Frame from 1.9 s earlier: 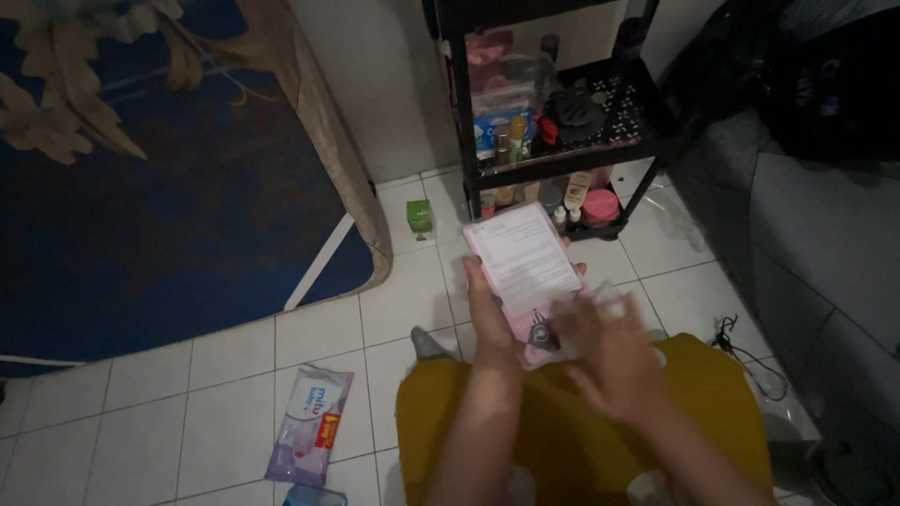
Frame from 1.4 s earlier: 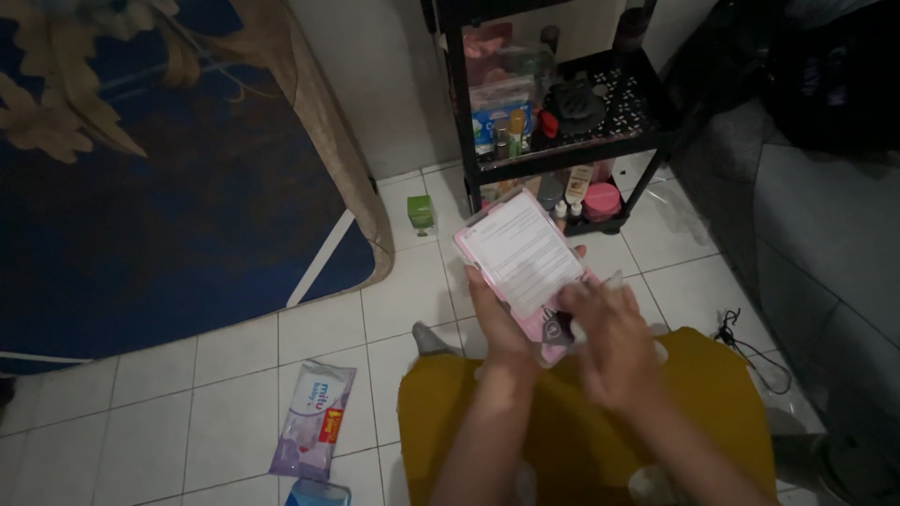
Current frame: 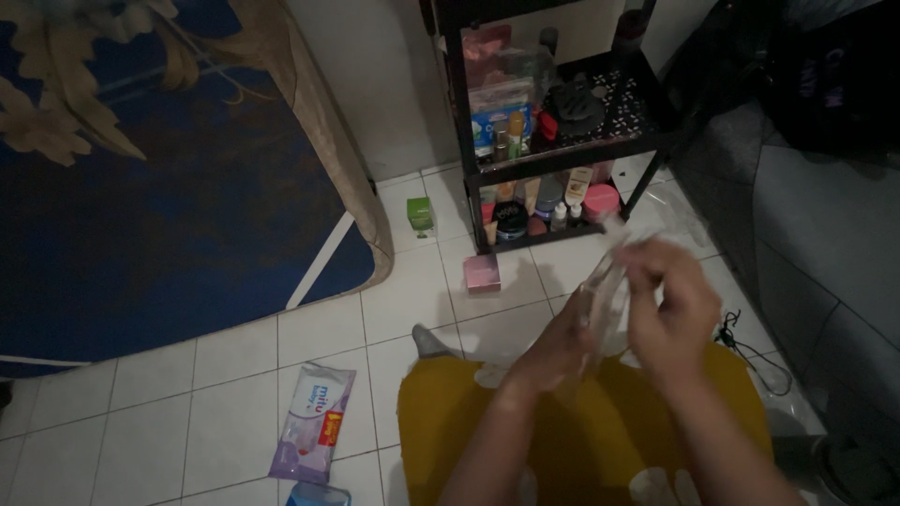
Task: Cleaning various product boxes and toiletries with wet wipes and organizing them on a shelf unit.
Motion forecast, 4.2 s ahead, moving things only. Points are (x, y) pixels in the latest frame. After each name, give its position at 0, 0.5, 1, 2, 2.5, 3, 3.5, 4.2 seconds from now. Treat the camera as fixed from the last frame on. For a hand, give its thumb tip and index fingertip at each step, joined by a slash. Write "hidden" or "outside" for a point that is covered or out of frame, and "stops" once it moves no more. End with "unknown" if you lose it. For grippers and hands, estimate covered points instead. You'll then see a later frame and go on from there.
pink flat plastic package: (598, 312) (595, 317) (587, 322) (591, 322) (554, 314) (534, 289) stops
white wet wipe: (619, 239) (619, 258) (614, 260) (608, 258) (629, 246) (570, 294) (572, 256) (557, 248)
left hand: (594, 335)/(597, 279) (602, 324)/(609, 286) (582, 318)/(597, 290) (567, 317)/(596, 279) (511, 281)/(577, 256) (475, 277)/(552, 239) (510, 284)/(560, 263) (549, 300)/(577, 272)
right hand: (633, 265)/(623, 254) (639, 271)/(623, 259) (627, 270)/(619, 252) (635, 258)/(627, 245) (656, 233)/(649, 223) (584, 347)/(562, 299) (544, 346)/(542, 277) (533, 321)/(541, 252)

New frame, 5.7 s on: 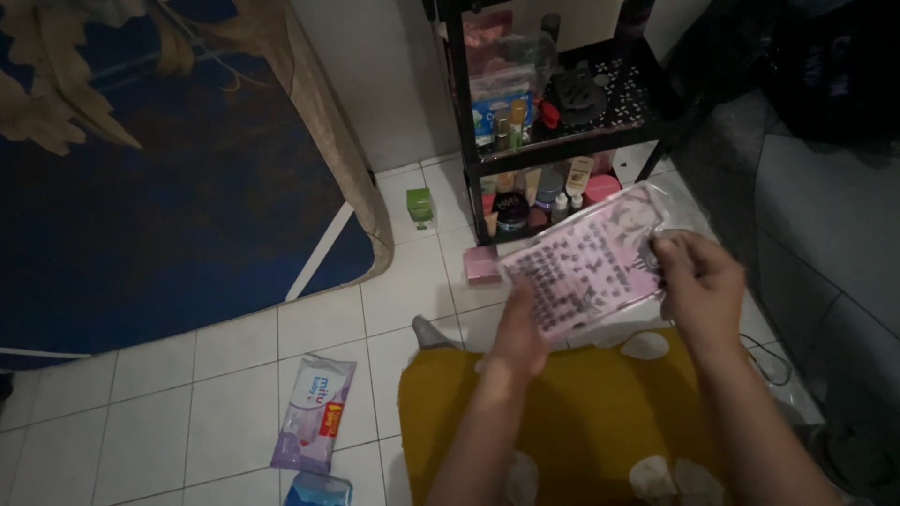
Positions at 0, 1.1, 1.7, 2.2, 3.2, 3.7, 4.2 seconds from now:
pink flat plastic package: (585, 263) (594, 255) (565, 253) (560, 261) (428, 289) (426, 277) (428, 285)
white wet wipe: (652, 253) (528, 275) (537, 293) (641, 282) (465, 311) (479, 301) (553, 266)
left hand: (514, 277)/(542, 254) (490, 279)/(538, 256) (482, 290)/(522, 260) (498, 291)/(523, 273) (409, 311)/(408, 303) (446, 292)/(430, 282) (533, 283)/(529, 288)
right hand: (664, 246)/(657, 244) (545, 349)/(530, 296) (553, 359)/(539, 315) (665, 275)/(650, 265) (461, 315)/(458, 308) (479, 313)/(477, 305) (560, 273)/(559, 272)

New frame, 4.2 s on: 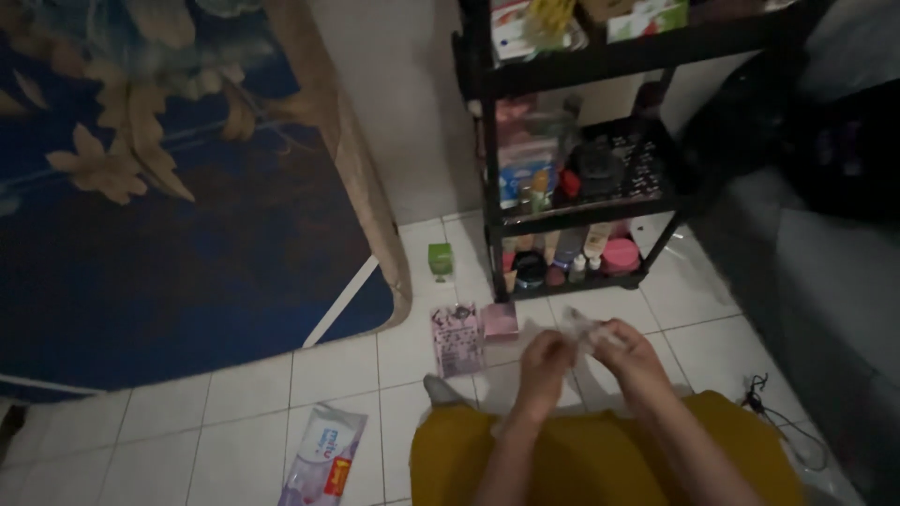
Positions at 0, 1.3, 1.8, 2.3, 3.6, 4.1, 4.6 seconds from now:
white wet wipe: (588, 332) (578, 310) (488, 396) hidden hidden hidden hidden
pack of yellow pencils: (551, 17) (546, 219) (462, 336) (459, 324) hidden hidden (454, 339)
small white, green and red box: (515, 31) (515, 31) (515, 31) (515, 31) (515, 31) (555, 22) (578, 228)
left hand: (568, 347)/(563, 352) (538, 302)/(531, 269) (465, 370)/(462, 362) (480, 355)/(465, 362) (548, 99)/(518, 65) (556, 89)/(531, 52) (564, 232)/(565, 219)
right hand: (596, 340)/(594, 338) (554, 315)/(568, 284) (477, 380)/(476, 370) (480, 365)/(476, 363) (597, 36)/(612, 23) (567, 32)/(590, 40) (599, 247)/(604, 222)

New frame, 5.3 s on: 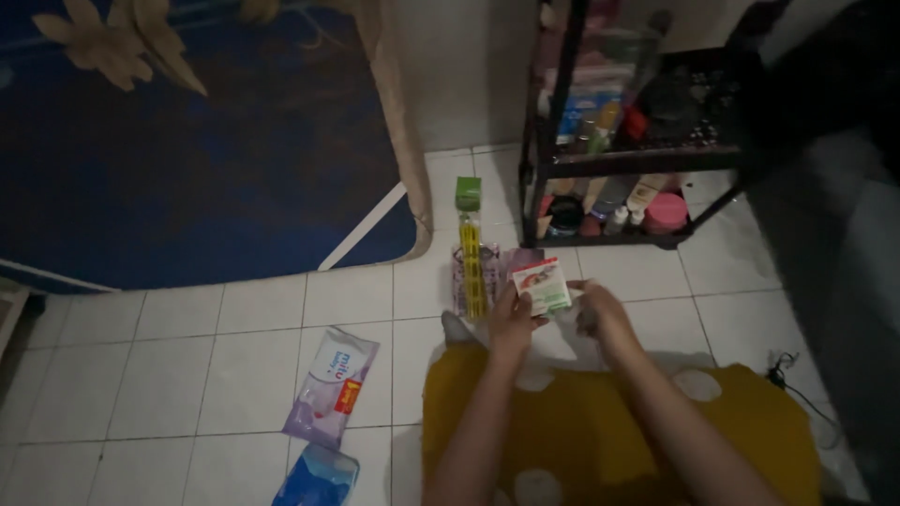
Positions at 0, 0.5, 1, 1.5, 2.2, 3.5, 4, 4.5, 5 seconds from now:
white wet wipe: (582, 312) (510, 259) hidden hidden (834, 105) (834, 152) (700, 259) (701, 273) (652, 302)
small white, green and red box: (541, 287) (483, 223) (471, 187) (479, 184) stops
dark bottle with black cap: outside outside outside outside outside outside (672, 214) (647, 259) (594, 264)
left hand: (527, 292)/(532, 280) (475, 240)/(471, 226) (468, 209)/(460, 196) (517, 245)/(519, 231) (826, 148)/(820, 73) outside (651, 216)/(619, 174) (650, 278)/(620, 229) (604, 278)/(577, 239)
right hand: (588, 287)/(570, 286) (506, 229)/(501, 230) (492, 213)/(495, 201) (566, 303)/(556, 282) (888, 58)/(864, 57) (898, 52)/outside (738, 212)/(702, 193) (725, 249)/(710, 236) (651, 281)/(641, 258)

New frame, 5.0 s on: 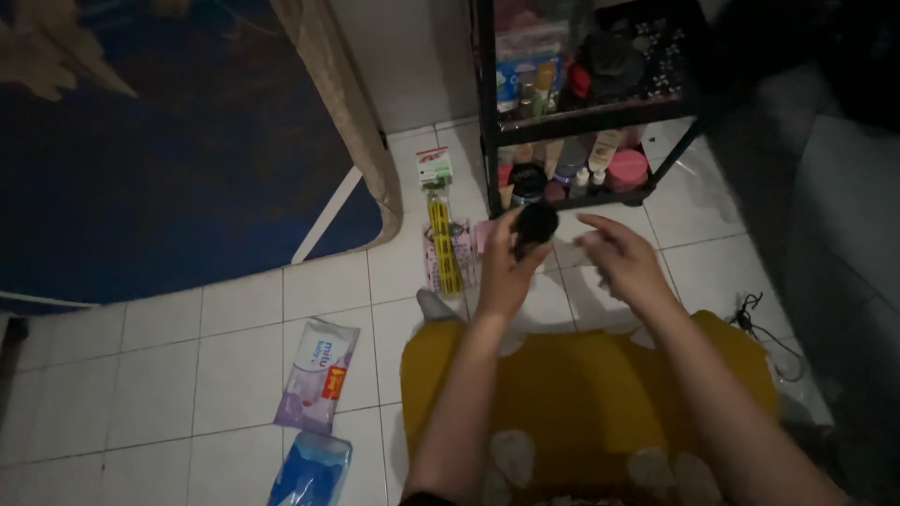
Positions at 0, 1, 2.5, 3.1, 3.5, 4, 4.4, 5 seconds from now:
white wet wipe: (598, 260) hidden hidden (558, 268) (523, 293) (553, 270) (579, 249) hidden
green and white sachet: outside outside outside (532, 231) (499, 259) (452, 235) hidden hidden
left hand: (547, 242)/(517, 206) (525, 246)/(511, 215) outside (539, 213)/(549, 210) (502, 261)/(500, 257) (466, 224)/(451, 225) (454, 211)/(453, 206) outside
right hand: (594, 240)/(585, 218) (526, 237)/(521, 215) outside (548, 247)/(542, 237) (517, 276)/(515, 258) (527, 284)/(520, 284) (578, 229)/(570, 225) outside

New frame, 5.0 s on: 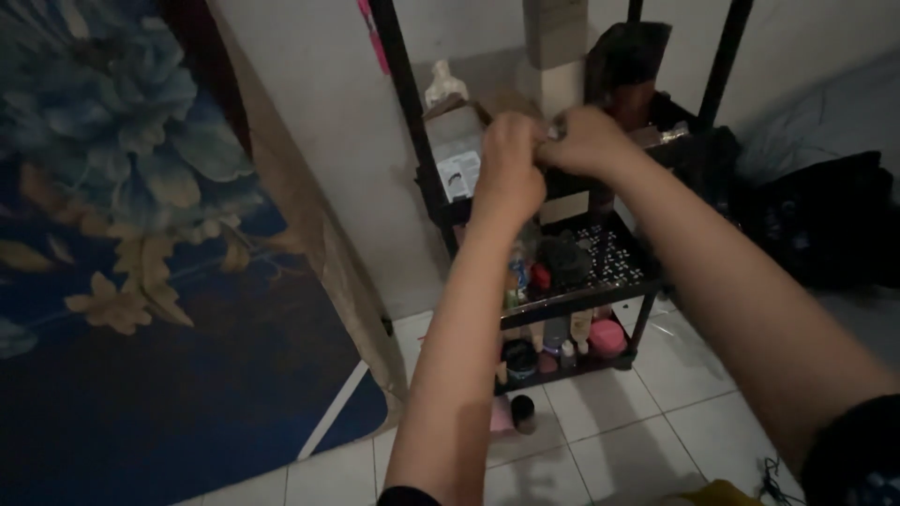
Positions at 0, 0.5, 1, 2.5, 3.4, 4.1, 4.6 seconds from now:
white wet wipe: hidden hidden (630, 356) (565, 458) (641, 460) (567, 460) (557, 378)
brown cardboard box: (512, 110) (537, 116) (556, 293) (552, 370) (549, 384) (538, 384) (529, 371)
left hand: (522, 165)/(537, 132) (513, 161)/(504, 116) (541, 304)/(527, 257) (507, 371)/(516, 336) (493, 368)/(561, 351) (512, 388)/(547, 371) (545, 400)/(558, 377)
right hand: (532, 153)/(563, 138) (544, 150)/(579, 110) (616, 365)/(632, 308) (561, 479)/(545, 424) (658, 416)/(647, 384) (586, 496)/(587, 440) (587, 432)/(576, 373)

